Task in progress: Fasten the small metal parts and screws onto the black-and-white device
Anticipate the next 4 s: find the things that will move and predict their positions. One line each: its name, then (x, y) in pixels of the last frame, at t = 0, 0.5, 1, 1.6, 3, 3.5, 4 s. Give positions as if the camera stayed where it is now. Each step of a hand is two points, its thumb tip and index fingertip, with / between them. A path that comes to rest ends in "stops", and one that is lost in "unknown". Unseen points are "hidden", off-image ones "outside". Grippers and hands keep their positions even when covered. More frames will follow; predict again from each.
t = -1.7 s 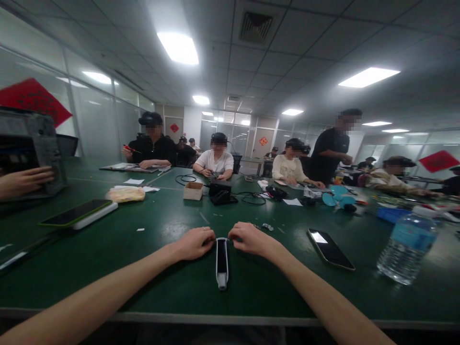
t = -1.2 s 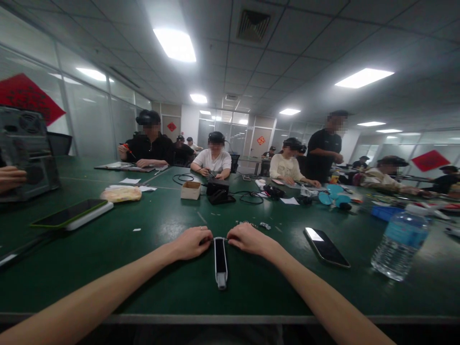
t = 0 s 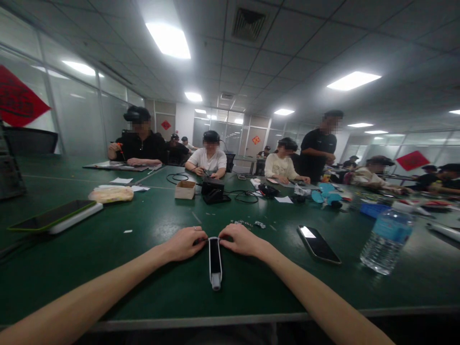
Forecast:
right hand: (220, 243)/(218, 241) (221, 244)/(219, 241) (230, 238)/(227, 231) (239, 235)/(239, 238) stops

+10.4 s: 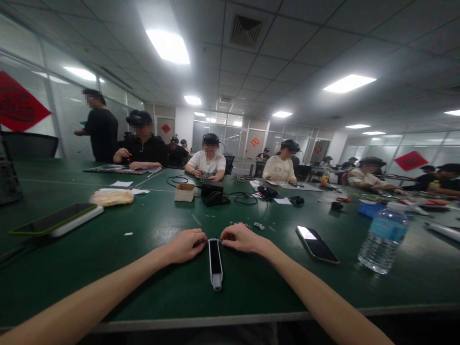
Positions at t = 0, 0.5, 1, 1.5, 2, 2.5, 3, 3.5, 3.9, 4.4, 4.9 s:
right hand: (223, 245)/(220, 243) (222, 242)/(218, 242) (220, 243)/(218, 241) (220, 247)/(218, 241) (221, 245)/(219, 242) (221, 245)/(219, 243) (221, 245)/(220, 243) (249, 224)/(247, 224) (266, 246)/(267, 245) (264, 244)/(259, 239) (261, 242)/(256, 236)

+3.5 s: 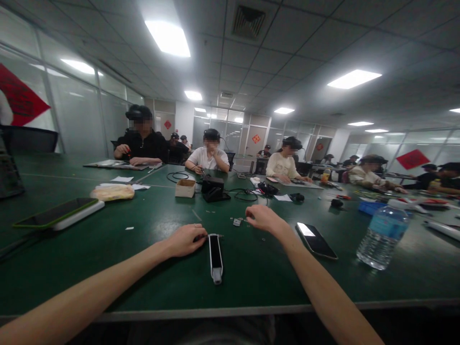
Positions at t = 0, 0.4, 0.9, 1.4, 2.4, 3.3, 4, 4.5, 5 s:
right hand: (249, 220)/(247, 219) (265, 241)/(266, 240) (263, 240)/(258, 234) (260, 237)/(255, 231) (225, 236)/(220, 236) (225, 239)/(220, 235) stops

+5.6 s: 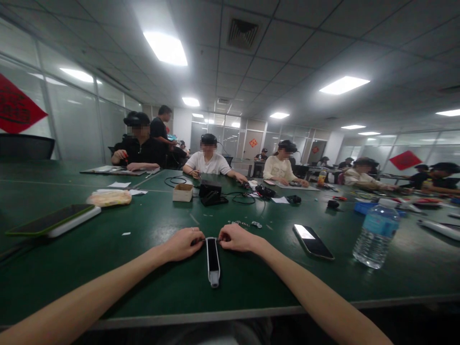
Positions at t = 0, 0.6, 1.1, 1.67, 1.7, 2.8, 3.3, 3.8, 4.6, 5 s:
left hand: (202, 242)/(204, 245) (201, 243)/(204, 245) (201, 243)/(204, 245) (201, 243)/(203, 246) (201, 243)/(203, 246) (200, 243)/(203, 247) (201, 244)/(203, 247) (202, 243)/(203, 248) (203, 242)/(198, 252) (201, 243)/(197, 252)

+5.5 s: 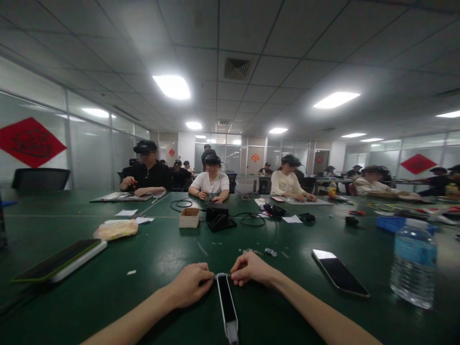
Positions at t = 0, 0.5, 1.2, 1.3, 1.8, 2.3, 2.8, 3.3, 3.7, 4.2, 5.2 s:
right hand: (229, 280)/(231, 276) (228, 281)/(229, 277) (230, 282)/(228, 279) (231, 282)/(229, 279) (230, 282)/(228, 278) (236, 264)/(235, 263) (259, 249)/(253, 247) (258, 250)/(256, 252) stops

